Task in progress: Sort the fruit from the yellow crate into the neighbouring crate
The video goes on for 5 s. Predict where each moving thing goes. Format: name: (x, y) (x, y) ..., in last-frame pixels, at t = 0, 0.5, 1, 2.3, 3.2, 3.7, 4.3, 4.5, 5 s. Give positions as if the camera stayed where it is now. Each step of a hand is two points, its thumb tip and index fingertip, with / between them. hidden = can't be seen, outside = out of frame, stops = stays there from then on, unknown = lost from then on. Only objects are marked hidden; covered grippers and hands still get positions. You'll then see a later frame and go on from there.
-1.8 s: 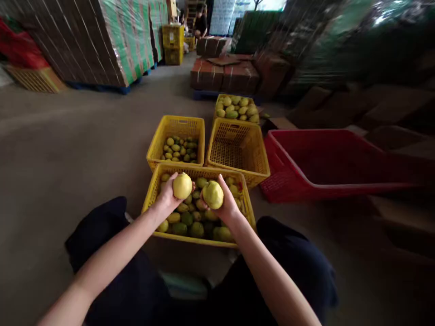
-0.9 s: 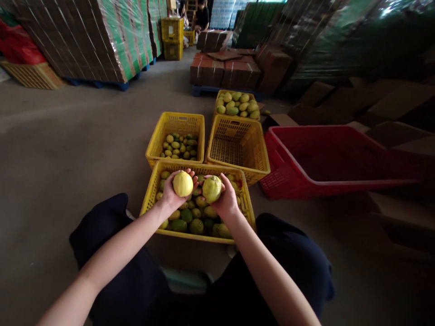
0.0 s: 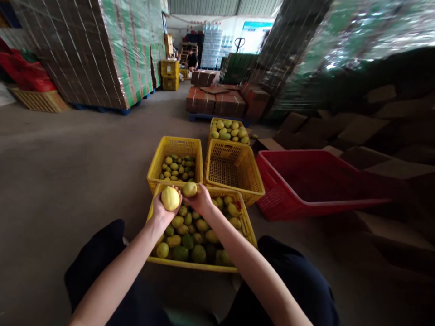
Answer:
yellow lemon: (170, 198) (178, 206) (188, 239) hidden hidden hidden hidden hidden hidden
bumpy yellow-green lemon: hidden hidden hidden hidden (217, 227) (289, 220) stops
left hand: (166, 191)/(171, 183) (173, 199)/(180, 194) (189, 220)/(191, 217) (211, 211)/(219, 204) (200, 216)/(204, 224) (203, 230)/(203, 222) unknown
right hand: (189, 183)/(181, 189) (206, 217)/(203, 220) (198, 286)/(200, 268) (206, 264)/(201, 251) (216, 230)/(218, 223) (276, 215)/(282, 213) stops

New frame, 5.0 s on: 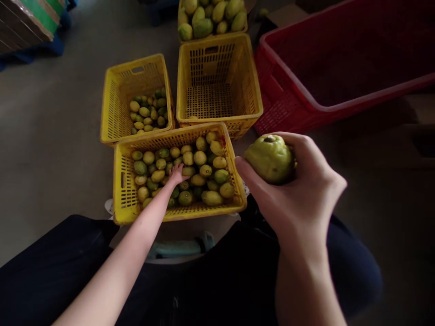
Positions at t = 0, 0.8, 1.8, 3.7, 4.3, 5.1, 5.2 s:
bumpy yellow-green lemon: (271, 158) (240, 157) hidden (183, 173) (168, 188) (134, 223) (136, 220)
large wrinkled yellow lemon: hidden (188, 182) (125, 181) (139, 179) (125, 189) (112, 211) (110, 211)
left hand: (189, 177)/(185, 165) (193, 187)/(186, 177) (113, 171)/(123, 166) (129, 169)/(149, 166) (113, 180)/(134, 173) (105, 184)/(118, 195) (101, 185)/(120, 194)
right hand: (245, 156)/(261, 141) (219, 159)/(230, 142) unknown

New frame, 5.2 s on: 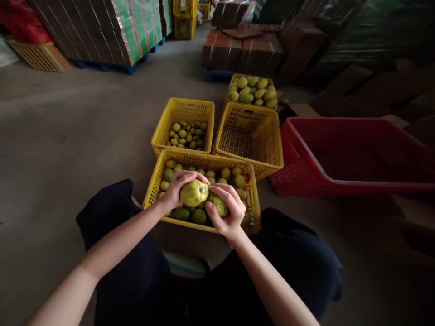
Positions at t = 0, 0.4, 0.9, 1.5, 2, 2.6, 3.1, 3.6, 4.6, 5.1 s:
bumpy yellow-green lemon: (217, 204) (223, 192) (224, 182) (204, 177) (190, 182) (187, 191) (191, 186) (190, 185) (184, 191) (185, 184)
large wrinkled yellow lemon: (194, 193) (201, 182) (208, 182) (190, 198) (215, 194) (207, 201) (209, 195) (211, 189) (204, 193) (206, 186)
left hand: (196, 173)/(203, 184) (200, 165)/(211, 169) (205, 169)/(212, 170) (194, 165)/(204, 170) (184, 159)/(198, 173) (191, 174)/(200, 188) (202, 175)/(202, 185) (192, 164)/(196, 177) (181, 180)/(191, 193) (193, 191)/(190, 175)
right hand: (208, 202)/(206, 190) (220, 183)/(220, 176) (209, 186)/(216, 168) (184, 202)/(190, 184) (200, 197)/(221, 180) (193, 205)/(207, 188) (195, 199)/(210, 181) (203, 185)/(210, 175) (207, 183)/(197, 188) (199, 187)/(207, 178)

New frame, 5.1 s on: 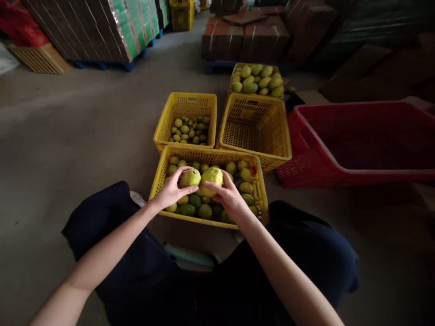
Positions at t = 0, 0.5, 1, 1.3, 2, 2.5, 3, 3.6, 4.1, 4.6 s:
bumpy yellow-green lemon: (190, 179) (194, 177) (187, 181) (190, 182) (185, 186) (186, 187) (189, 183) (191, 192) (191, 184) (198, 200)
large wrinkled yellow lemon: (211, 181) (215, 177) (209, 180) (210, 182) (216, 187) (217, 184) (219, 187) (217, 190) (217, 186) (237, 172)
left hand: (198, 186)/(194, 170) (198, 188)/(197, 165) (181, 162)/(195, 162) (188, 167)/(192, 169) (184, 173)/(189, 174) (183, 172)/(187, 176) (184, 170)/(190, 173) (187, 174)/(196, 181) (187, 172)/(197, 171) (205, 196)/(207, 206)
right hand: (204, 182)/(212, 172) (207, 187)/(218, 164) (215, 182)/(211, 174) (217, 173)/(212, 174) (219, 176)/(210, 177) (218, 179)/(213, 179) (223, 177)/(217, 177) (225, 181)/(210, 182) (225, 172)/(216, 178) (253, 169)/(246, 168)

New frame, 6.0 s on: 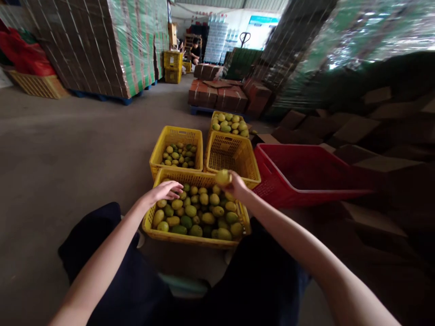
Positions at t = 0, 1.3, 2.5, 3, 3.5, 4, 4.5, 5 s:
large wrinkled yellow lemon: (222, 178) hidden (216, 170) (216, 170) hidden hidden hidden hidden
pale yellow-green lemon: hidden hidden hidden hidden hidden hidden (228, 189) (218, 188)

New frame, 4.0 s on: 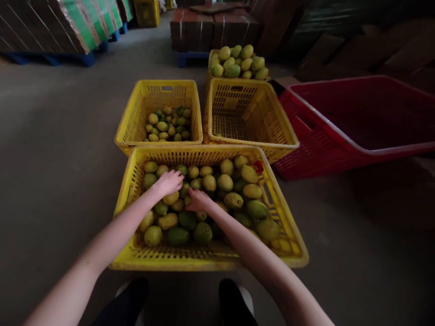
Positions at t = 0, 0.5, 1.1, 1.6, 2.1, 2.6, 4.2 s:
pale yellow-green lemon: hidden (245, 166) (229, 167) (212, 173) (203, 184) (204, 185) (210, 170)
light green lemon: hidden hidden (197, 185) (175, 159) (185, 184) (185, 182) (184, 167)
left hand: (180, 186)/(181, 182) (196, 196)/(198, 183) (203, 191)/(197, 185) (165, 153)/(178, 154) (182, 170)/(183, 176) (180, 167)/(184, 173) (188, 164)/(186, 162)
right hand: (186, 207)/(187, 195) (255, 156)/(243, 157) (232, 156)/(232, 159) (220, 157)/(212, 162) (208, 171)/(199, 177) (209, 169)/(199, 175) (207, 164)/(211, 163)

